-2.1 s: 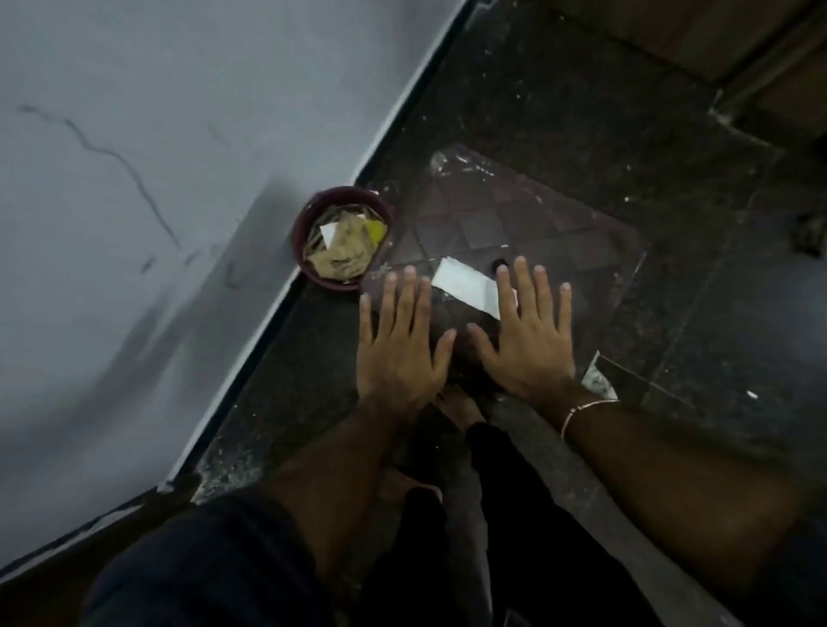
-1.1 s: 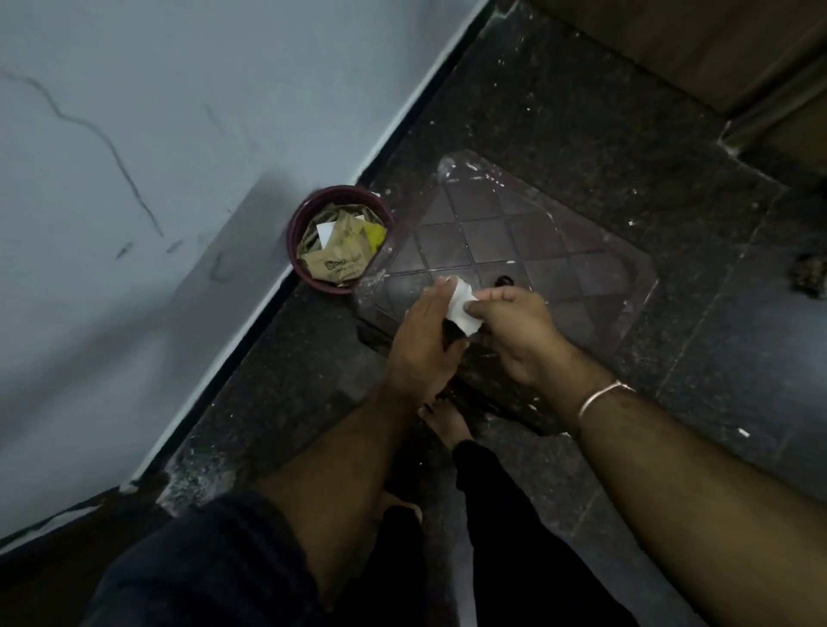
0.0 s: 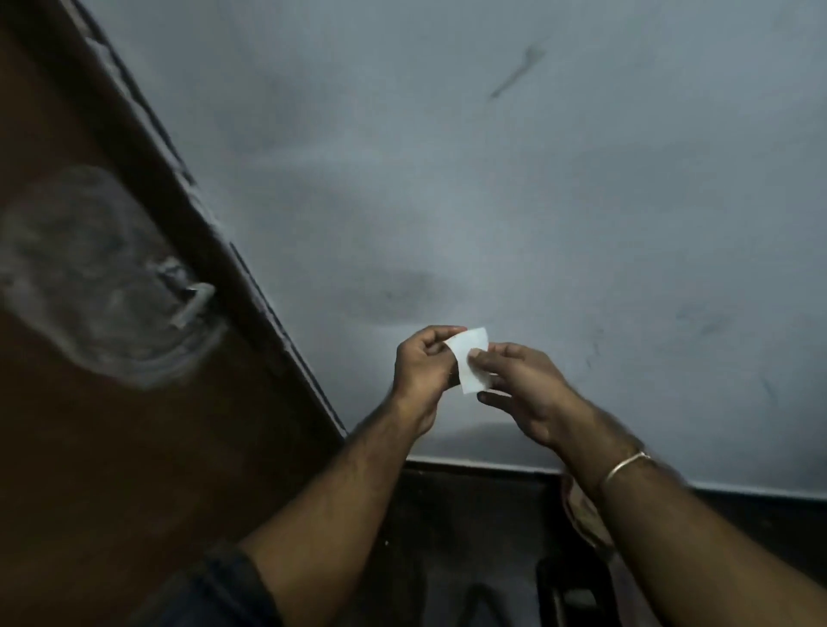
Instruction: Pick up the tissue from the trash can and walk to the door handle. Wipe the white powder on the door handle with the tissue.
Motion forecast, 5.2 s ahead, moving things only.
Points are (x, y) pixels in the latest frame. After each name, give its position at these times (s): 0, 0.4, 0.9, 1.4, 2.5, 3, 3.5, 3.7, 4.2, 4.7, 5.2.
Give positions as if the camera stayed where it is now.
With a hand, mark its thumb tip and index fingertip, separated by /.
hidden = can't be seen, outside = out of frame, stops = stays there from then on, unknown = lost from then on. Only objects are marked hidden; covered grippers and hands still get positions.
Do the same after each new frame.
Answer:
white folded tissue: (470, 358) (302, 297) (161, 267) (186, 280) (196, 302) (168, 315) (176, 321) (173, 319) (177, 314) (194, 327) (194, 328)
left hand: (464, 352)/(466, 338) (297, 293)/(302, 287) (142, 262)/(147, 252) (160, 281)/(182, 275) (171, 328)/(168, 324) (170, 329)/(177, 318) (175, 328)/(176, 315) (175, 330)/(175, 316) (178, 332)/(177, 317) (172, 320)/(178, 321) (170, 318)/(176, 320)
right hand: (470, 356)/(470, 354) (295, 291)/(310, 294) (161, 269)/(168, 262) (188, 281)/(196, 277) (198, 303)/(198, 294) (181, 326)/(176, 320) (192, 328)/(176, 318) (187, 331)/(174, 324) (189, 315)/(182, 319) (188, 334)/(181, 332) (187, 339)/(180, 330)

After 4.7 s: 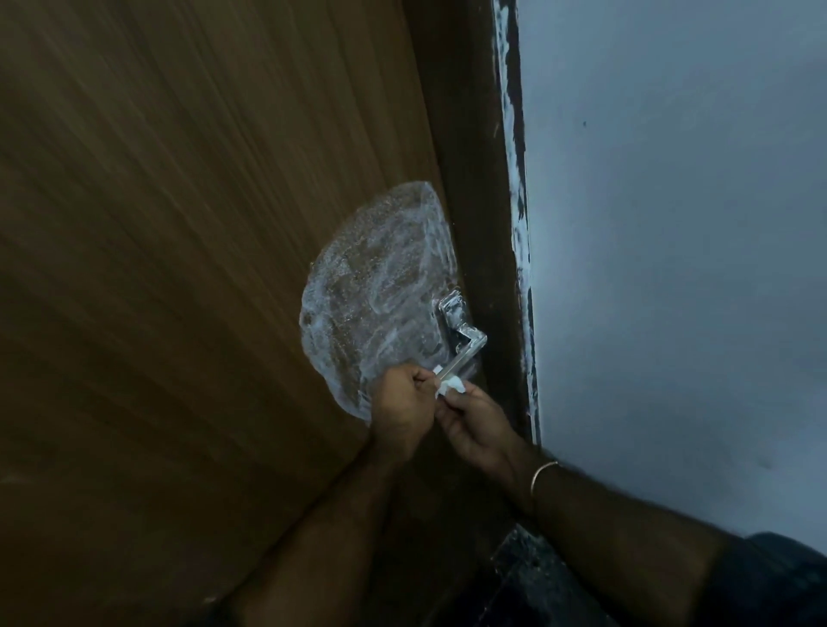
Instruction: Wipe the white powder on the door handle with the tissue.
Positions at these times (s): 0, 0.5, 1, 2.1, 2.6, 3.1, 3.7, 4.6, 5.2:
white folded tissue: (450, 384) (449, 386) (449, 385) (451, 382) (470, 333) (454, 360) (469, 357) (481, 350) (464, 337)
left hand: (433, 378)/(439, 381) (431, 375)/(438, 381) (431, 379)/(437, 381) (434, 377)/(440, 382) (433, 376)/(437, 380) (439, 372)/(450, 373) (450, 364)/(456, 364) (467, 382)/(464, 340) (467, 390)/(463, 347)
right hand: (441, 392)/(434, 379) (438, 396)/(433, 378) (440, 386)/(436, 366) (453, 387)/(451, 378) (451, 373)/(443, 362) (456, 378)/(450, 370) (481, 366)/(474, 354) (484, 352)/(486, 338) (470, 361)/(468, 358)

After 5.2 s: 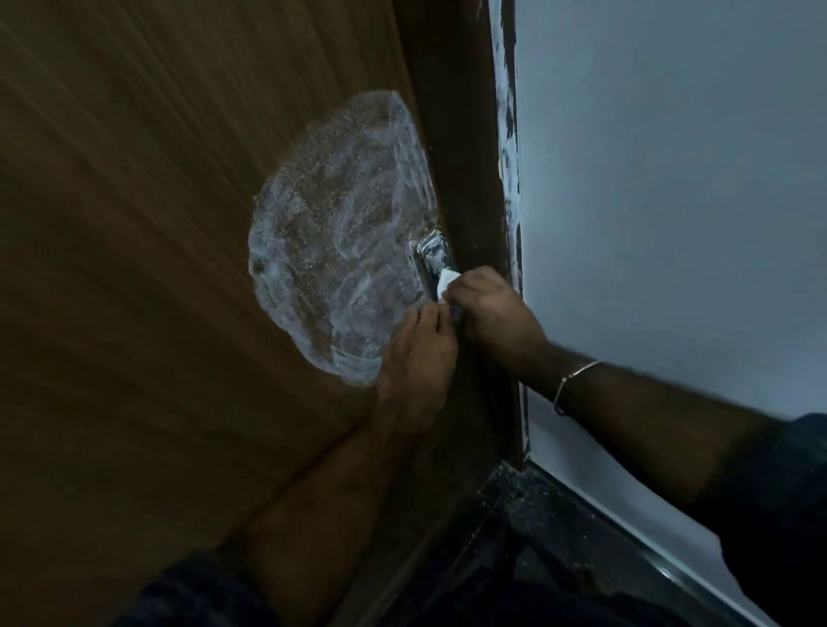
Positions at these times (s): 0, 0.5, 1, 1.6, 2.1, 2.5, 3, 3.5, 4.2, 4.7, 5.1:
white folded tissue: (447, 282) (448, 282) (448, 277) (447, 275) (469, 291) (464, 298) (456, 299) (443, 276) (457, 246) (424, 230) (431, 234)
left hand: (451, 340)/(446, 293) (453, 369)/(438, 307) (457, 368)/(439, 309) (460, 370)/(440, 307) (458, 369)/(440, 308) (457, 367)/(440, 315) (460, 365)/(439, 316) (456, 370)/(440, 313) (456, 372)/(441, 305) (470, 367)/(446, 315) (458, 374)/(442, 305)
right hand: (454, 308)/(451, 305) (474, 310)/(457, 296) (466, 302)/(453, 296) (468, 295)/(448, 272) (460, 312)/(449, 289) (460, 320)/(447, 298) (456, 319)/(444, 297) (462, 302)/(448, 281) (466, 242)/(464, 229) (433, 258)/(426, 236) (458, 255)/(442, 236)

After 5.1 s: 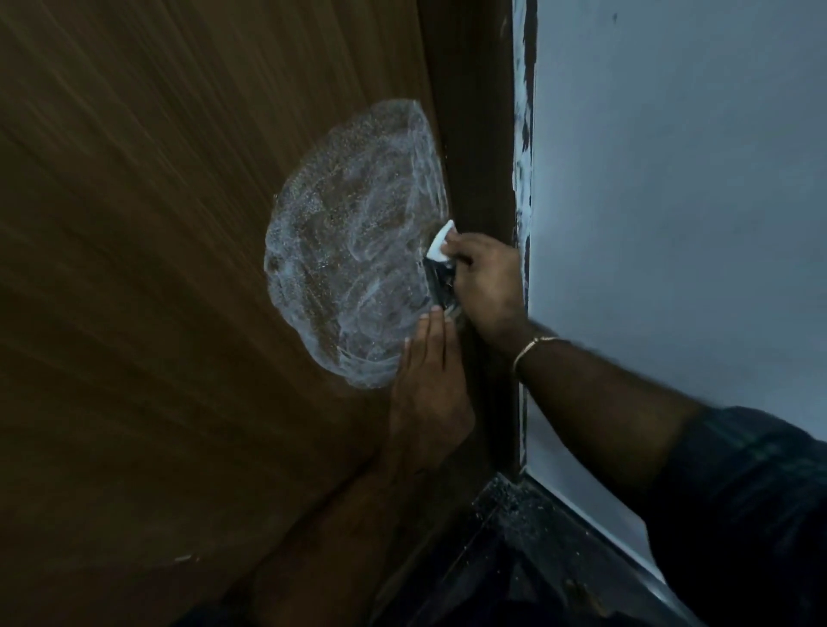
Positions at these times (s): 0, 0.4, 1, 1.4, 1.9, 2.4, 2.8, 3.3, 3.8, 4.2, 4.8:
white folded tissue: (441, 242) (432, 267) (431, 244) (420, 261) (436, 242) (437, 245) (438, 271) (449, 260) (451, 246) (436, 242) (443, 272)
right hand: (466, 263)/(451, 244) (454, 279)/(439, 274) (441, 258)/(431, 253) (436, 283)/(425, 272) (451, 261)/(436, 248) (445, 271)/(437, 262) (448, 276)/(439, 272) (454, 266)/(450, 256) (453, 259)/(454, 233) (458, 262)/(435, 251) (456, 278)/(447, 272)

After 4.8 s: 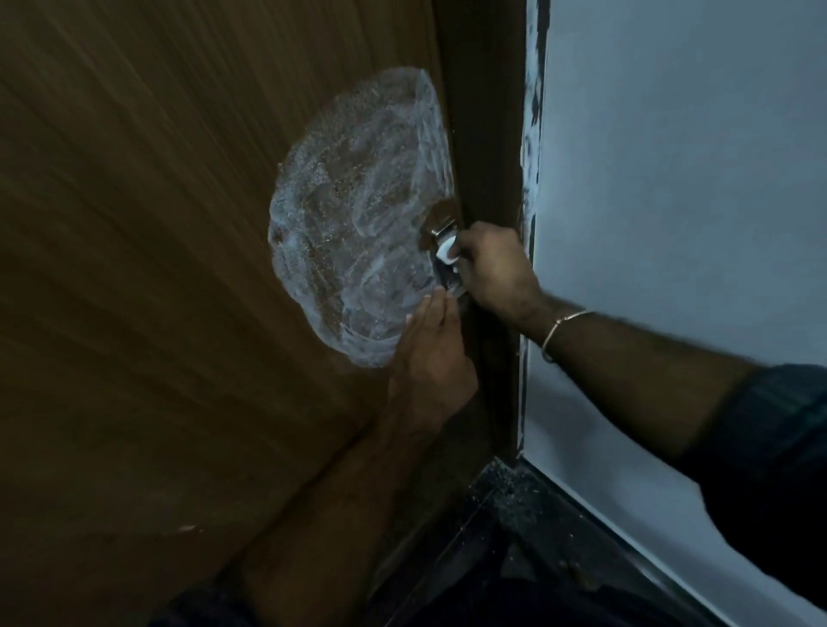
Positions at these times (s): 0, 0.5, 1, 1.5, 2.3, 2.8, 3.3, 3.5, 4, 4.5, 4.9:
white folded tissue: (447, 249) (438, 252) (455, 230) (462, 235) (450, 262) (444, 276) (446, 274) (472, 292) (467, 276) (460, 258) (453, 255)
right hand: (461, 256)/(452, 250) (453, 257)/(444, 253) (465, 243)/(455, 233) (451, 243)/(460, 230) (474, 287)/(468, 278) (442, 296)/(447, 285) (446, 278)/(451, 274) (466, 293)/(462, 288) (458, 303)/(459, 295) (468, 263)/(462, 258) (470, 264)/(466, 268)

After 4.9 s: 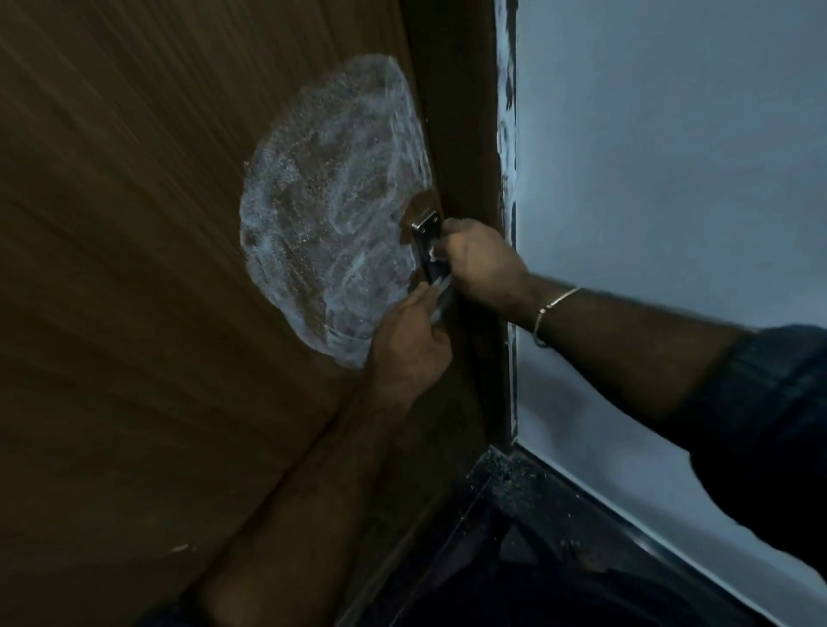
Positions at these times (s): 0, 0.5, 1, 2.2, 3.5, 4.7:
white folded tissue: (435, 248) (444, 263) (452, 277) hidden (429, 208) hidden
left hand: (435, 326)/(431, 280) (435, 324)/(436, 281) (431, 328)/(434, 280) (426, 305)/(435, 278) (426, 328)/(430, 288) (434, 368)/(429, 290)
right hand: (453, 257)/(449, 261) (442, 260)/(440, 257) (454, 294)/(444, 271) (448, 272)/(443, 267) (431, 228)/(425, 215) (442, 291)/(447, 279)

